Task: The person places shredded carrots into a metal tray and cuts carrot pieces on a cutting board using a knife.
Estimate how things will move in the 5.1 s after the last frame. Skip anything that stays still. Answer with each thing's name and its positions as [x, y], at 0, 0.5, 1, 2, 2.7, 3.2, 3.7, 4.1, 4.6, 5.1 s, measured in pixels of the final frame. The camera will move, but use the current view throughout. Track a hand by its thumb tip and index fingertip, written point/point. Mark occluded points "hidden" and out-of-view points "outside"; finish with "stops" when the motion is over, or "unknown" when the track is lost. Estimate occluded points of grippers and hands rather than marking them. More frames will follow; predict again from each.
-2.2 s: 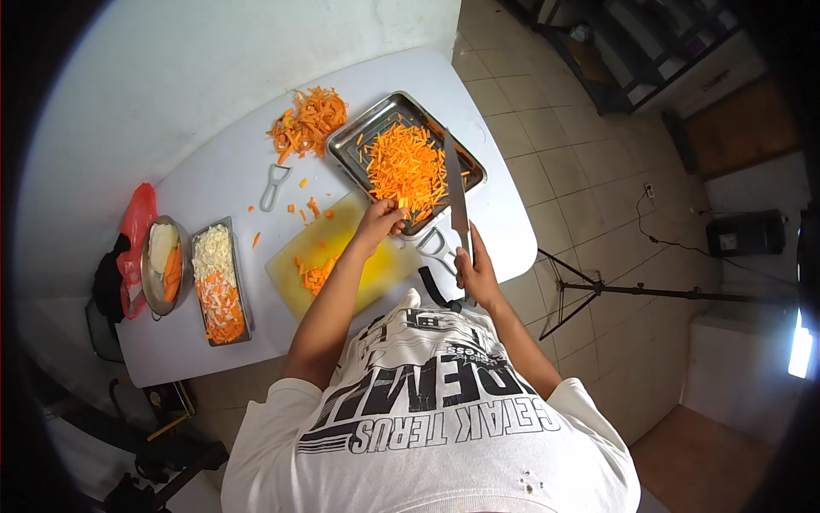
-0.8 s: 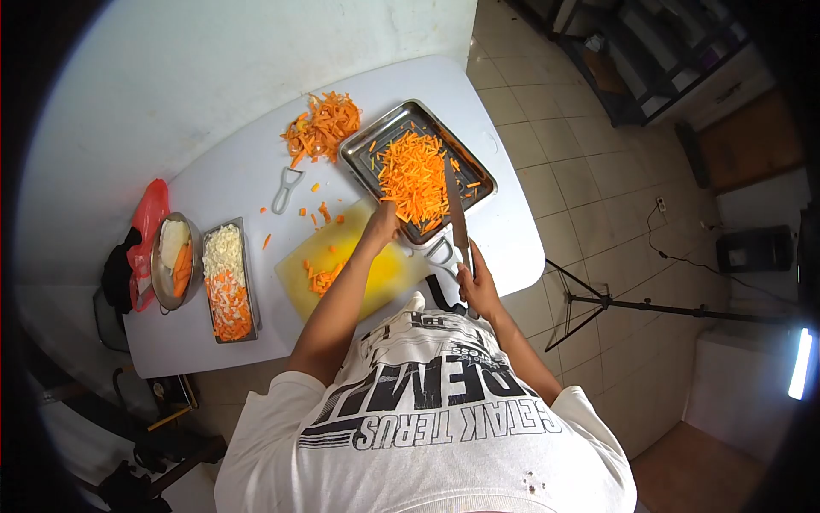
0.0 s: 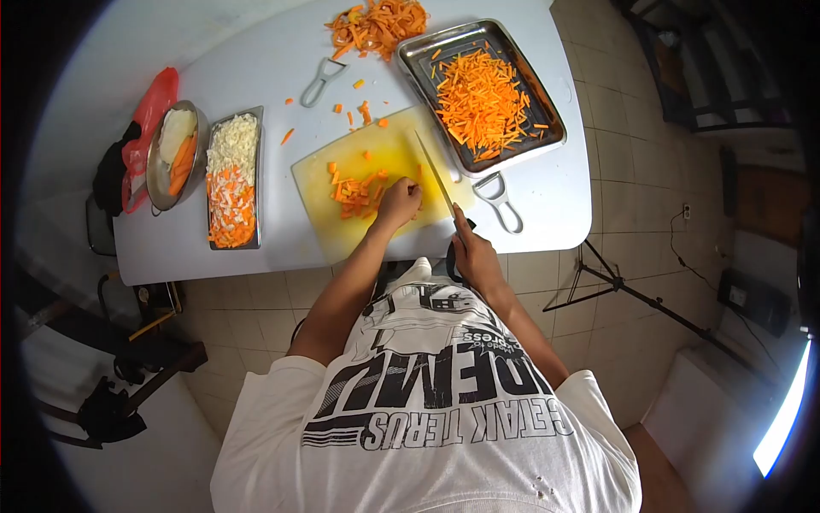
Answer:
large kitchen knife: [445, 194] [438, 195] [439, 197] [437, 194] [459, 174] [526, 168] [534, 172] [527, 174] [461, 195] [457, 196]
small carrot piece: [414, 189] [398, 175] [410, 162] [405, 160] [419, 165] [443, 125] hidden hidden hidden hidden
left hand: [420, 189]/[419, 193] [396, 157]/[400, 168] [407, 148]/[402, 160] [407, 148]/[406, 160] [420, 170]/[403, 171] [443, 134]/[436, 132] [440, 160]/[433, 158] [357, 165]/[355, 156] [416, 176]/[411, 168] [422, 180]/[412, 181]
right hand: [455, 241]/[458, 205] [456, 242]/[454, 208] [457, 241]/[453, 208] [459, 235]/[454, 203] [479, 228]/[481, 192] [525, 222]/[536, 189] [531, 224]/[545, 193] [526, 225]/[539, 195] [475, 241]/[478, 209] [470, 242]/[472, 209]

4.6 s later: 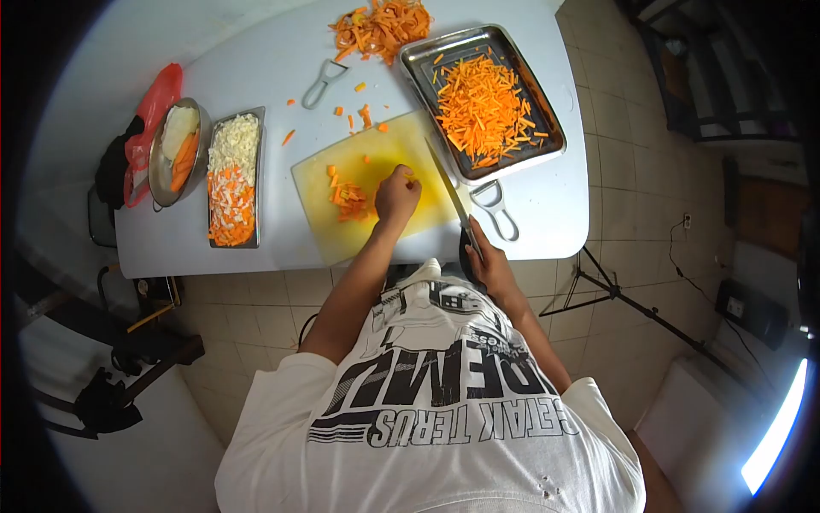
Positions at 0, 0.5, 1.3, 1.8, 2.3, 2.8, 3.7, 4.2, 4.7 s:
large kitchen knife: [457, 203] [453, 204] [438, 203] [435, 204] [434, 206] [433, 207] [432, 206] [443, 192] [467, 175]
left hand: [414, 182]/[409, 174] [419, 186]/[409, 187] [402, 154]/[399, 170] [408, 154]/[399, 171] [408, 155]/[400, 168] [402, 157]/[398, 169] [408, 156]/[406, 171] [393, 168]/[394, 178] [422, 180]/[415, 174]
right hand: [470, 249]/[473, 217] [464, 250]/[468, 217] [456, 248]/[453, 213] [451, 248]/[449, 213] unknown

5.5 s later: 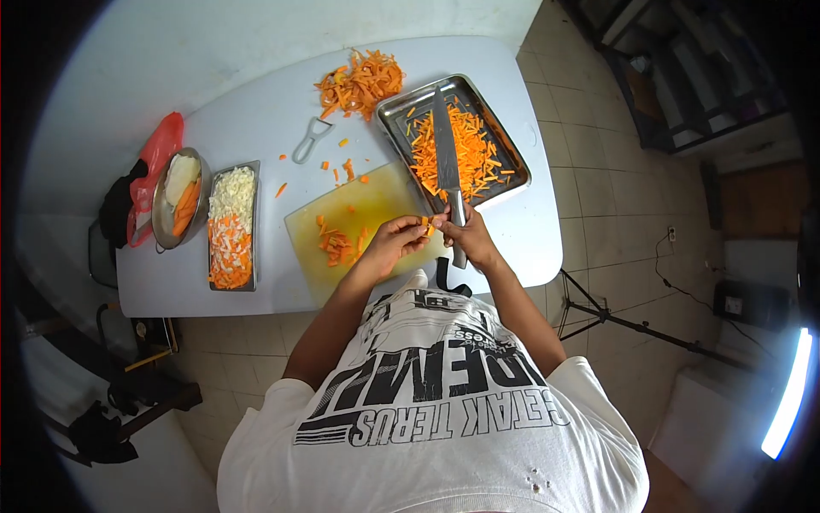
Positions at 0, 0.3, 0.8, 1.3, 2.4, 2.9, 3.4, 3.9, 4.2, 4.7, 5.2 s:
large kitchen knife: [450, 173] [483, 165] [427, 178] [431, 207] [419, 247] [423, 245] [425, 243] [426, 235] [426, 233] [424, 233] [463, 213]
small carrot slice: [427, 226] [432, 186] [414, 223] [387, 222] [382, 230] hidden hidden hidden hidden [384, 224] hidden
left hand: [421, 228]/[425, 225] [435, 180]/[436, 179] [416, 231]/[417, 218] [396, 231]/[386, 218] [384, 205]/[384, 220] [382, 209]/[383, 221] [382, 211]/[383, 222] [379, 210]/[383, 220] [378, 206]/[384, 217] [386, 221]/[382, 211] [391, 219]/[398, 213]
right hand: [436, 222]/[445, 213] [461, 204]/[470, 202] [415, 218]/[424, 215] [433, 252]/[438, 244] [437, 271]/[448, 268] [441, 266]/[452, 264] [442, 265]/[453, 260] [446, 256]/[456, 248] [446, 254]/[453, 244] [445, 259]/[454, 262] [473, 252]/[475, 261]

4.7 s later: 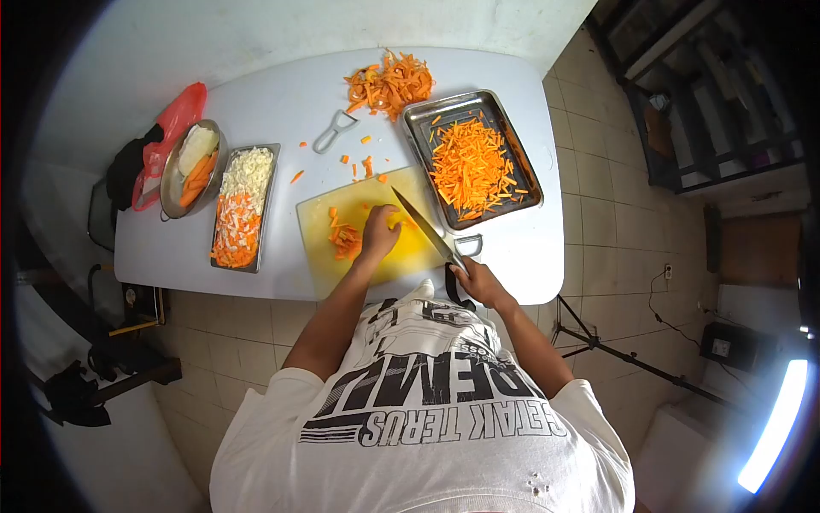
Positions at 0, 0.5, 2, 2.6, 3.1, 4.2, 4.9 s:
large kitchen knife: [436, 240] [477, 225] [447, 243] [434, 246] [428, 254] [434, 247] [426, 245]
small carrot chunk: hidden hidden [365, 206] [389, 210] [391, 211] [406, 216] [406, 213]
left hand: [400, 222]/[397, 212] [405, 221]/[412, 216] [362, 211]/[364, 197] [391, 215]/[391, 200] [389, 209]/[394, 198] [389, 208]/[399, 207] [380, 206]/[382, 204]
right hand: [453, 268]/[461, 271] [481, 264]/[482, 273] [460, 280]/[466, 286] [440, 281]/[451, 287] [440, 282]/[452, 282] [448, 272]/[459, 270] [439, 276]/[442, 284]

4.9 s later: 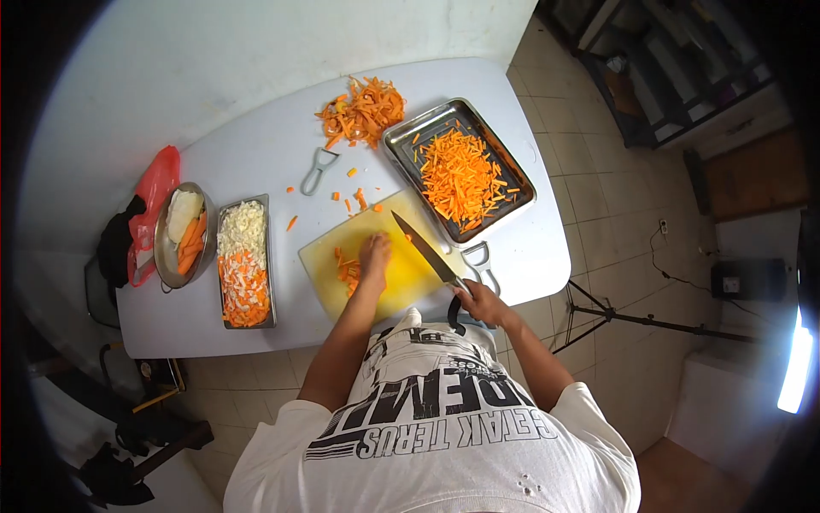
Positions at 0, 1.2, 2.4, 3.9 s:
large kitchen knife: [437, 264] [493, 252] [462, 254] [438, 282]
thin carrot slice: hidden hidden [382, 261] [414, 251]
left hand: [381, 236]/[383, 233] [422, 228]/[421, 227] [384, 275]/[375, 273] [408, 230]/[403, 241]
right hand: [457, 291]/[460, 298] [495, 284]/[494, 296] [472, 288]/[474, 295] [446, 307]/[457, 308]

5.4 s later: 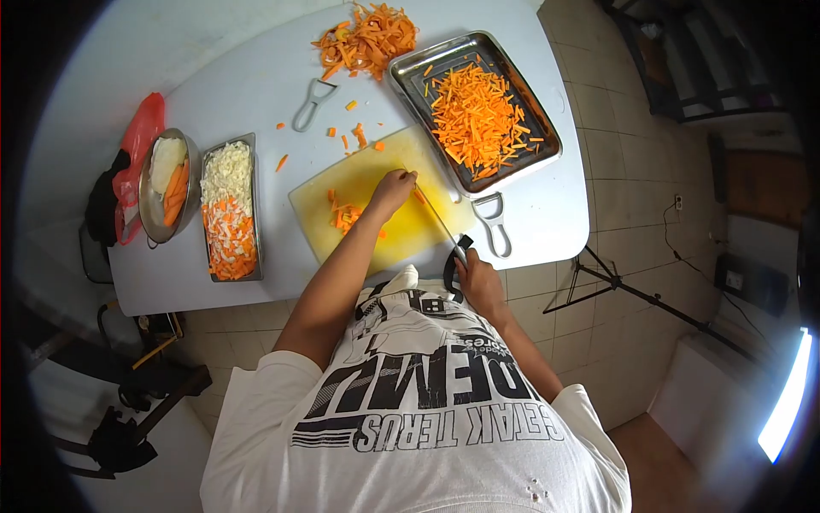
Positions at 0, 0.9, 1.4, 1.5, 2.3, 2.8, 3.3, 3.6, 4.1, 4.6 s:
large kitchen knife: [445, 228] [444, 230] [442, 231] [441, 231] [447, 230] [450, 228] [483, 215] [481, 205] [444, 158] [440, 152]
thin carrot slice: [418, 194] [417, 196] [416, 196] [415, 196] [418, 195] [418, 195] [421, 197] [420, 198] [433, 212] [422, 212]
left hand: [416, 173]/[410, 188] [416, 175]/[410, 191] [413, 177]/[408, 192] [412, 178]/[407, 193] [419, 171]/[412, 185] [421, 169]/[416, 183] [418, 203]/[419, 198] [418, 195]/[418, 190] [424, 211]/[427, 209] [423, 207]/[423, 207]
right hand: [457, 261]/[469, 263] [457, 263]/[469, 265] [456, 263]/[468, 264] [455, 264]/[467, 265] [457, 261]/[469, 263] [460, 261]/[472, 264] [484, 257]/[493, 259] [480, 252]/[488, 256] [432, 222]/[443, 199] [436, 212]/[444, 195]

